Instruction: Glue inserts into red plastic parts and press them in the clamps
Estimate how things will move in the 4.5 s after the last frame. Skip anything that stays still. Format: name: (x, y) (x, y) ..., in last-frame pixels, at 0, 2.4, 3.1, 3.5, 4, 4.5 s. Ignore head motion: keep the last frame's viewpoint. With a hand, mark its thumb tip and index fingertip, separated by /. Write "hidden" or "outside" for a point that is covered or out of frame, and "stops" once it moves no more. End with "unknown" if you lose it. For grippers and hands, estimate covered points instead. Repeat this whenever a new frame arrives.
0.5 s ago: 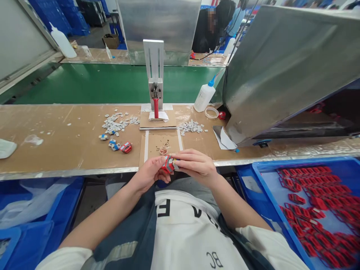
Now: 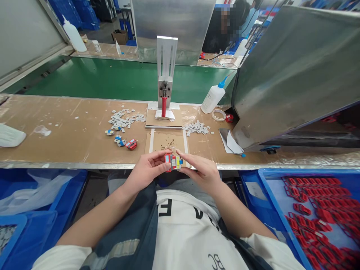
red toy car body with yellow marking: (174, 161) hidden hidden hidden (320, 152) (320, 152)
red toy car body: (132, 144) (136, 142) (146, 153) (148, 155) (147, 150) (156, 156)
left hand: (172, 165)/(174, 153) (135, 149)/(132, 142) (157, 157)/(152, 147) (158, 159)/(154, 147) (147, 152)/(148, 145) (158, 167)/(154, 147)

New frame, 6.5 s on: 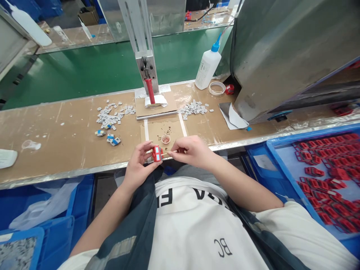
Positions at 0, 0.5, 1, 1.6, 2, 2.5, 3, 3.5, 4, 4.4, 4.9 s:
red toy car body: (157, 154) (150, 151) (147, 152) (156, 145) (162, 146) (164, 146) (168, 146) (172, 148) (169, 147) (167, 146) (169, 149)
thin glue applicator stick: (167, 153) (169, 138) (168, 138) hidden hidden hidden hidden hidden hidden hidden hidden
small grey plastic insert: hidden hidden (194, 105) (170, 138) (167, 142) (167, 148) (169, 148) (171, 148) stops
left hand: (161, 162)/(151, 143) (154, 158)/(142, 141) (150, 158)/(139, 143) (161, 152)/(154, 137) (165, 154)/(163, 140) (167, 152)/(166, 139) (170, 153)/(172, 134) (172, 157)/(175, 138) (171, 154)/(169, 141) (172, 152)/(166, 141) (172, 153)/(169, 145)
right hand: (169, 153)/(174, 156) (167, 138)/(176, 140) (194, 105)/(195, 107) (172, 132)/(175, 133) (165, 142)/(168, 144) (170, 148)/(170, 149) (172, 151)/(171, 157) (174, 155)/(172, 160) (175, 151)/(172, 151) (176, 150)/(172, 152) (175, 150)/(175, 148)

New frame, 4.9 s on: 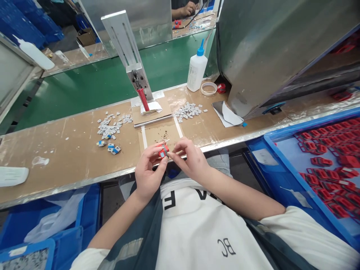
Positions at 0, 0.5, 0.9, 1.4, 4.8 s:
red toy car body: (164, 152) (166, 157) (169, 156) (171, 160) (254, 141)
left hand: (167, 157)/(164, 149) (169, 162)/(167, 155) (170, 162)/(173, 151) (170, 162)/(177, 154) (266, 146)/(265, 141)
right hand: (170, 153)/(170, 151) (171, 162)/(171, 163) (174, 161)/(177, 164) (175, 162)/(177, 166) (265, 141)/(238, 141)

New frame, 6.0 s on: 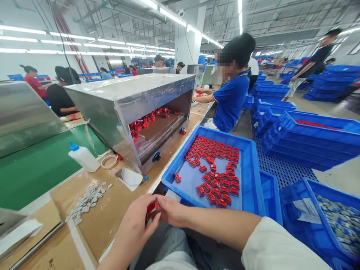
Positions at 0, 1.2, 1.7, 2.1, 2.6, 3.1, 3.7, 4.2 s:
red toy car body with yellow marking: (183, 131) (180, 132) (162, 151) (133, 183) outside outside outside outside
red toy car body: (152, 209) (126, 215) (118, 217) (117, 219) (115, 222) (113, 225) stops
left hand: (155, 211)/(157, 200) (125, 220)/(126, 208) (123, 226)/(121, 209) (106, 248)/(93, 221) outside (8, 245)/(13, 237) (11, 242)/(20, 230) (12, 243)/(18, 233)
right hand: (158, 198)/(147, 206) (180, 131)/(181, 131) unknown

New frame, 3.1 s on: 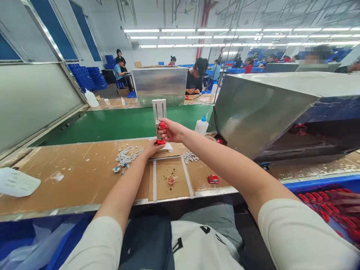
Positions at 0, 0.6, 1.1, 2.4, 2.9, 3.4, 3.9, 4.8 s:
red toy car body with yellow marking: (160, 142) (160, 142) (159, 143) (335, 197) (345, 204) (343, 202) (339, 202) (344, 204)
red toggle clamp lever: (163, 126) (167, 139) (165, 140) hidden hidden hidden hidden hidden
left hand: (166, 145)/(163, 143) (166, 145)/(165, 142) (166, 146)/(165, 143) (318, 206)/(308, 194) (315, 211)/(304, 202) (317, 212)/(304, 202) (314, 212)/(303, 202) (318, 211)/(314, 207)
right hand: (157, 118)/(162, 127) (160, 136)/(159, 140) (159, 146)/(164, 146) (304, 211)/(315, 199) (307, 217)/(308, 204) (320, 223)/(308, 204) (320, 225)/(305, 204) (320, 222)/(310, 204)

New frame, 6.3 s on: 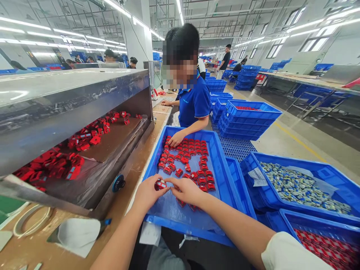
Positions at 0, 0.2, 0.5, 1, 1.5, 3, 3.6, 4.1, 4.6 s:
red toy car body with yellow marking: (160, 184) (161, 176) (161, 177) (159, 178) (159, 178) (161, 183) stops
left hand: (168, 186)/(164, 181) (168, 185)/(163, 177) (163, 185)/(161, 171) (162, 185)/(160, 173) (162, 185)/(160, 173) (166, 186)/(165, 182) stops
right hand: (172, 188)/(164, 179) (173, 184)/(167, 171) (173, 188)/(164, 174) (171, 190)/(162, 178) stops

